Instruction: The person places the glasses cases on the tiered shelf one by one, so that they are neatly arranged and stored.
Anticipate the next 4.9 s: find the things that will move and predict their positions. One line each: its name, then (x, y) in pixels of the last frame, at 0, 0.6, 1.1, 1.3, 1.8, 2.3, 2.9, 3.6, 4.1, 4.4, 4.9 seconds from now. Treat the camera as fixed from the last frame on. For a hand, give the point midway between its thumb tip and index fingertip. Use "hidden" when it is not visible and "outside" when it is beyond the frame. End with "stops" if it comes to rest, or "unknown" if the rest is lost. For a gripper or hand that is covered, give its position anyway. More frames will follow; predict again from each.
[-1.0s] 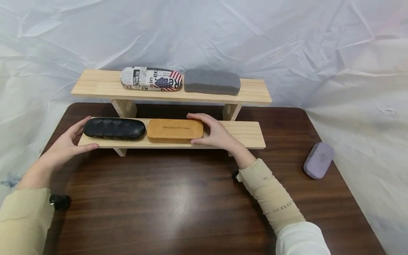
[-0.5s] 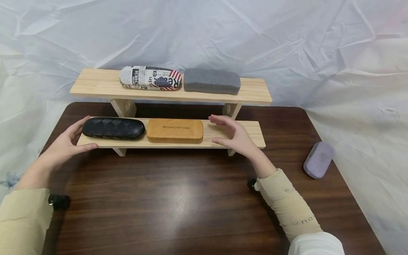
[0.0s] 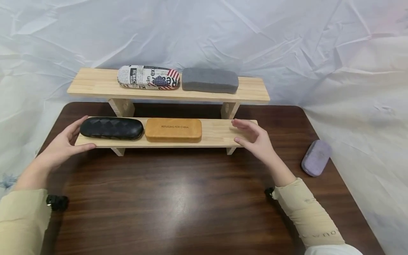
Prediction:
purple glasses case: (316, 158) (316, 158) (316, 158) (316, 158) (316, 158) (316, 158) (316, 157) (316, 156) (308, 153) (301, 148) (291, 142)
right hand: (236, 130) (264, 135) (288, 145) (297, 148) (317, 154) (331, 158) (323, 159) (323, 159) (316, 156) (308, 151) (299, 146)

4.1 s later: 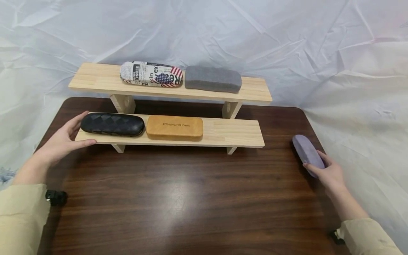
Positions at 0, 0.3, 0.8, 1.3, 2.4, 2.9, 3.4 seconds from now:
purple glasses case: (309, 155) (302, 149) (293, 144) (276, 141) (243, 133) (235, 131) (229, 130)
right hand: (315, 158) (308, 152) (299, 148) (282, 146) (249, 136) (241, 132) (236, 131)

